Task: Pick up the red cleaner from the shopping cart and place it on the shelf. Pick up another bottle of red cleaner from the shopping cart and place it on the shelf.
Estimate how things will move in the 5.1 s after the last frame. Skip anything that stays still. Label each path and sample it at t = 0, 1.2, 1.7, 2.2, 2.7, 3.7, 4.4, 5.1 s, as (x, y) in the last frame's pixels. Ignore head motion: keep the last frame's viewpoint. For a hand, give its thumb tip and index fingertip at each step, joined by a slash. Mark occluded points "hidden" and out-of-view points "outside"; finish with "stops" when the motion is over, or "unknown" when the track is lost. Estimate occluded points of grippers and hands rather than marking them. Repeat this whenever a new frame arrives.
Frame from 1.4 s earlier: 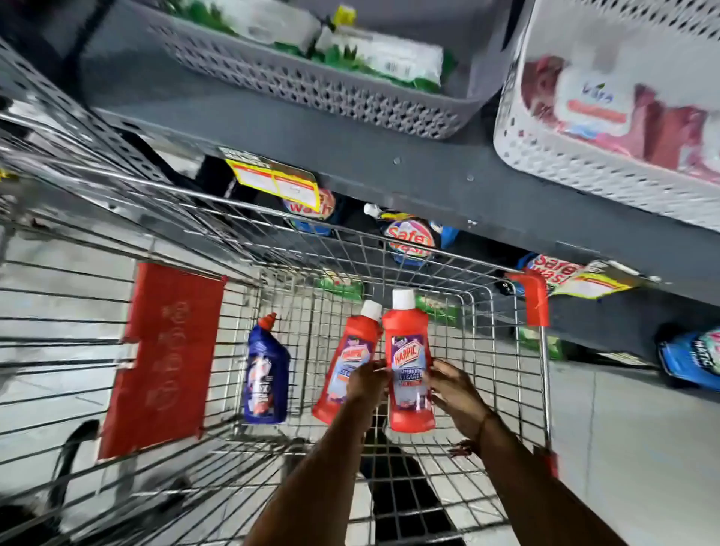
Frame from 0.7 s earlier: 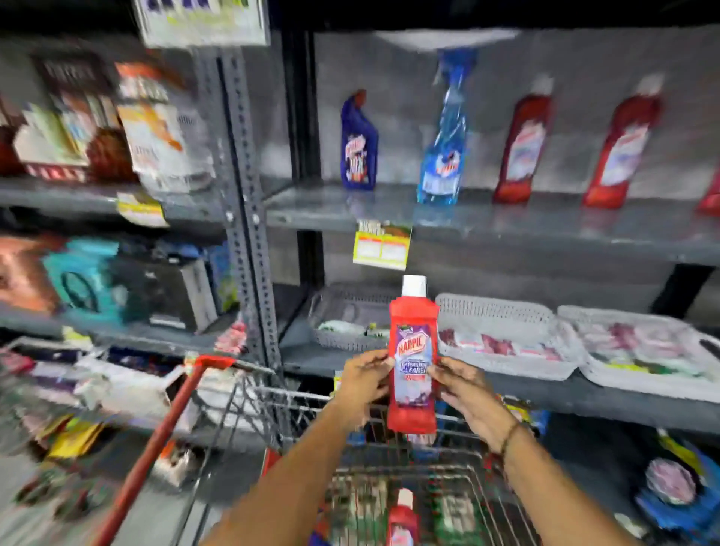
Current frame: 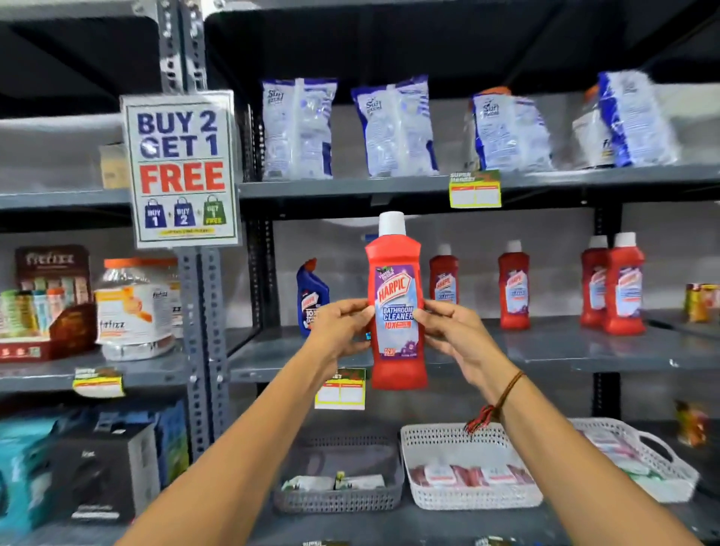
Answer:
red Harpic cleaner bottle: (395, 306) (537, 293) stops
red Harpic cleaner bottle: outside outside outside outside outside outside (398, 410) (447, 288)
left hand: (374, 308)/(377, 305) (522, 298)/(521, 293) (520, 293)/(511, 289) (461, 331)/(453, 323) outside outside (377, 439)/(374, 429) (431, 307)/(429, 300)
right hand: (413, 314)/(411, 304) (549, 300)/(547, 293) (549, 292)/(553, 284) (479, 316)/(476, 307) outside outside (412, 443)/(407, 428) (463, 308)/(461, 295)

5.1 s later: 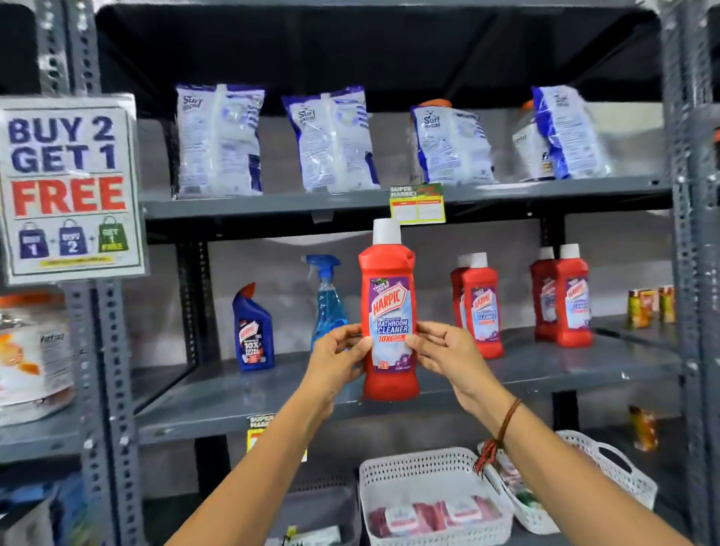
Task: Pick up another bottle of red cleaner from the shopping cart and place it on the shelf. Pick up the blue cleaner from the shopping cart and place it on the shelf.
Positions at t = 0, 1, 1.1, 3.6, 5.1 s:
red Harpic cleaner bottle: (389, 315) (412, 313) (412, 313) hidden (401, 315)
dark blue Harpic cleaner bottle: hidden hidden hidden outside (215, 326)
left hand: (370, 339)/(370, 330) (394, 329)/(396, 322) (394, 328)/(397, 320) outside (202, 351)/(203, 332)
right hand: (407, 338)/(405, 322) (418, 328)/(418, 320) (419, 327)/(418, 319) outside (231, 336)/(244, 325)

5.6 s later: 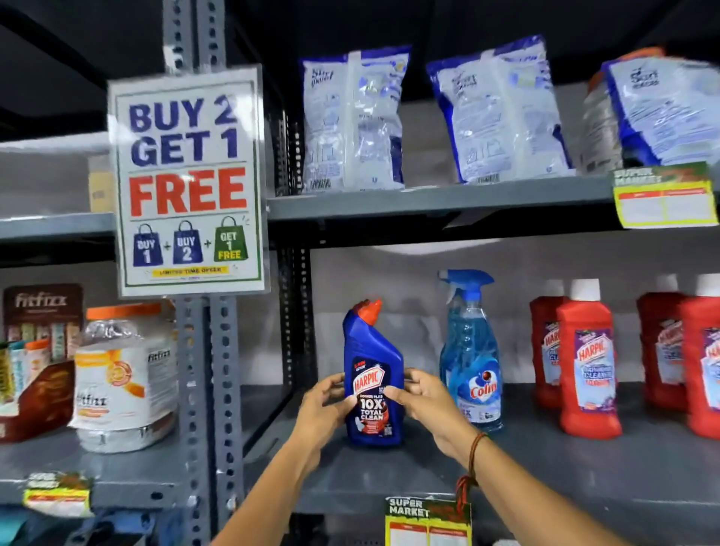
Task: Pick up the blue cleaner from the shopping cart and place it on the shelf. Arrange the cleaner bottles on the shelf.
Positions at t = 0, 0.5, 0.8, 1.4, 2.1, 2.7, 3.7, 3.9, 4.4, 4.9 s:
red Harpic cleaner bottle: (706, 360) (706, 360) (706, 360) (706, 360) (706, 360) (706, 360) (709, 356) (704, 358) (702, 362) (683, 365)
red Harpic cleaner bottle: (589, 362) (589, 362) (589, 362) (589, 362) (589, 362) (589, 362) (591, 356) (585, 356) (580, 357) (570, 367)
dark blue Harpic cleaner bottle: (372, 378) (363, 373) (362, 372) (363, 369) (361, 369) (358, 376) (358, 376) (358, 376) (358, 376) hidden
left hand: (355, 402)/(352, 380) (347, 397)/(341, 378) (358, 409)/(338, 381) (402, 405)/(336, 371) (402, 411)/(332, 375) (518, 434)/(424, 368) (641, 409)/(554, 372) (629, 409)/(557, 379) (639, 411)/(542, 373) outside
right hand: (385, 391)/(387, 377) (375, 388)/(375, 372) (382, 386)/(394, 363) (433, 413)/(504, 361) (431, 415)/(504, 365) (577, 439)/(673, 387) (684, 410)/outside (685, 412)/outside (688, 408)/outside outside

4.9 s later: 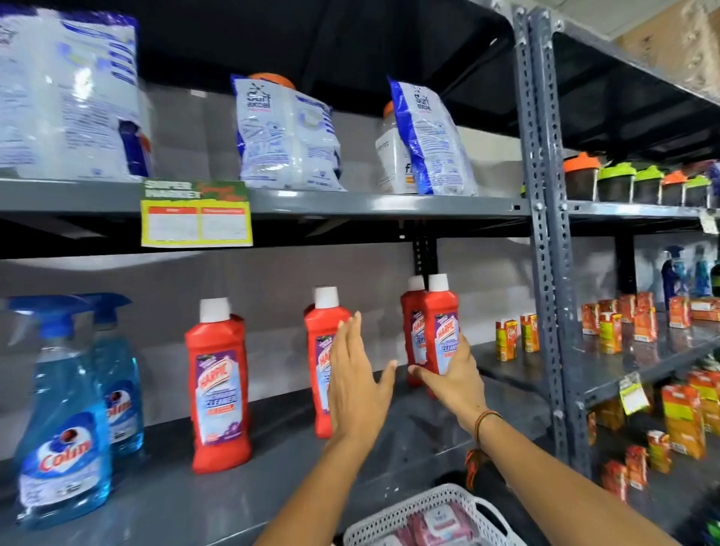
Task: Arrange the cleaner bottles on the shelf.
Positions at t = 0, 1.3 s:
left hand: (393, 359)/(353, 313) (446, 387)/(432, 377)
right hand: (408, 368)/(455, 336) (451, 387)/(447, 365)

